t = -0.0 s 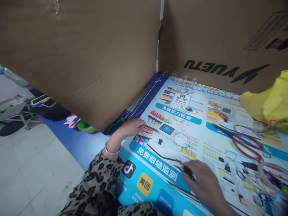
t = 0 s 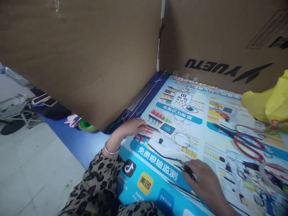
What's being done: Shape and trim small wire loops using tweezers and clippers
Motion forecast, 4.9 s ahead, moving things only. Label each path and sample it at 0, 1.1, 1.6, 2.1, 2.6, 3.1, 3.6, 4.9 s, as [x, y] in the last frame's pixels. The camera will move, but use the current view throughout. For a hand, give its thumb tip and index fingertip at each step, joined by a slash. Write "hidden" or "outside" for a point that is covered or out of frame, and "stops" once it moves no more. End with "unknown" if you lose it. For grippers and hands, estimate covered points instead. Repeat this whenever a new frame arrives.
small yellow-handled pliers: [186, 170] [183, 170] [188, 165] [241, 160] [233, 160] [251, 168] [219, 175] outside
thin silver wire piece: hidden hidden hidden hidden [155, 120] [165, 131] [198, 172] [211, 182]
left hand: [143, 129]/[147, 128] [149, 125]/[149, 127] [153, 120]/[152, 121] [149, 119]/[147, 117] [151, 123]/[152, 121] [161, 134]/[164, 132] [188, 174]/[193, 171] [209, 181]/[207, 181]
right hand: [186, 170]/[184, 167] [188, 174]/[188, 173] [198, 170]/[194, 169] [246, 165]/[243, 164] [241, 168]/[236, 163] [243, 169]/[249, 178] [218, 181]/[221, 186] outside

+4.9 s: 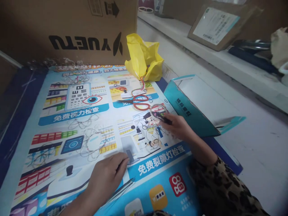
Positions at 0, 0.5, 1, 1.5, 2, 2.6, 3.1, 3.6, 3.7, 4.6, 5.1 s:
small yellow-handled pliers: [164, 119] [171, 129] [170, 121] [157, 133] [140, 152] [137, 161] [152, 135] [165, 125] [165, 126] [171, 120] [174, 118]
left hand: [127, 161]/[129, 160] [127, 162]/[128, 161] [127, 160]/[129, 161] [126, 155]/[126, 160] [124, 154]/[127, 156] [130, 160]/[131, 168] [128, 155]/[132, 166] [129, 156]/[132, 168] [129, 156]/[132, 168] [130, 157]/[132, 169] [130, 158]/[132, 169]
right hand: [160, 122]/[164, 125] [171, 133]/[172, 133] [166, 127]/[169, 129] [151, 139]/[155, 143] [135, 155]/[144, 159] [138, 166]/[140, 162] [155, 139]/[151, 134] [168, 126]/[166, 126] [168, 127]/[167, 127] unknown

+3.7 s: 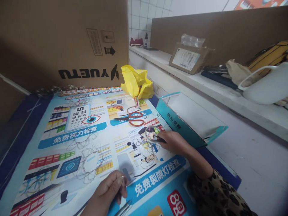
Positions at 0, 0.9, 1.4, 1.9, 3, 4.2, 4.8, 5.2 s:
small yellow-handled pliers: [159, 140] [164, 134] [166, 131] [168, 132] [158, 148] [159, 155] [160, 157] [164, 149]

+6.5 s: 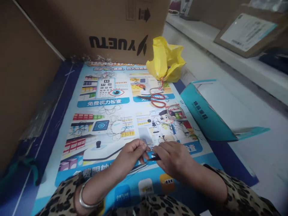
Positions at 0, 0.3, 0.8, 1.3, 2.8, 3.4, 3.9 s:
small yellow-handled pliers: [155, 157] [148, 154] [161, 145] [179, 118] [157, 114] [175, 112] [171, 121]
thin silver wire piece: [149, 147] [148, 146] [147, 144] [142, 130] hidden hidden hidden
left hand: [147, 144]/[147, 152] [148, 144]/[146, 151] [145, 139]/[144, 146] [141, 129]/[140, 135] [145, 145]/[152, 140] [139, 129]/[144, 123] [150, 145]/[153, 134]
right hand: [159, 154]/[157, 154] [154, 151]/[151, 153] [161, 148]/[155, 144] [176, 120]/[176, 121] [159, 118]/[159, 115] [173, 117]/[176, 117] [169, 124]/[173, 125]

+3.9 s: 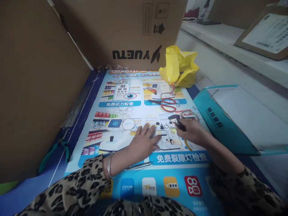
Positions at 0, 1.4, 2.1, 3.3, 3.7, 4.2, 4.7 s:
small yellow-handled pliers: [180, 125] [170, 122] [165, 131] [209, 120] [200, 123] [186, 128] [204, 124]
left hand: [157, 146]/[161, 136] [140, 130]/[142, 133] [140, 127]/[140, 129] [149, 122]/[157, 119] [152, 116]/[158, 113] [151, 127]/[157, 120] [142, 129]/[147, 120]
right hand: [178, 129]/[183, 129] [161, 123]/[160, 125] [166, 134]/[161, 129] [202, 120]/[202, 124] [198, 123]/[197, 125] [190, 130]/[187, 128] [200, 126]/[200, 128]

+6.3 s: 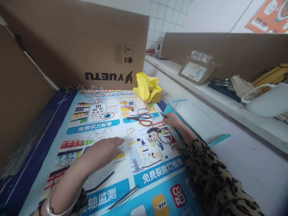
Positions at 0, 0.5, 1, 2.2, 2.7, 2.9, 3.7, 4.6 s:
small yellow-handled pliers: [163, 115] [160, 121] [158, 119] [142, 134] [143, 132] [143, 132] [142, 135] [165, 118]
small silver wire loop: hidden hidden hidden [133, 137] [135, 140] stops
left hand: [121, 150]/[125, 142] [121, 150]/[125, 143] [126, 140]/[128, 135] [129, 140]/[134, 141] [135, 138]/[140, 141] [133, 137]/[138, 140] [134, 140]/[139, 144] [133, 139]/[133, 145]
right hand: [163, 123]/[165, 120] [161, 125]/[162, 122] [158, 123]/[159, 123] [136, 140]/[138, 141] [137, 137]/[138, 137] [138, 137]/[139, 137] [137, 138]/[139, 140] [163, 120]/[165, 122]

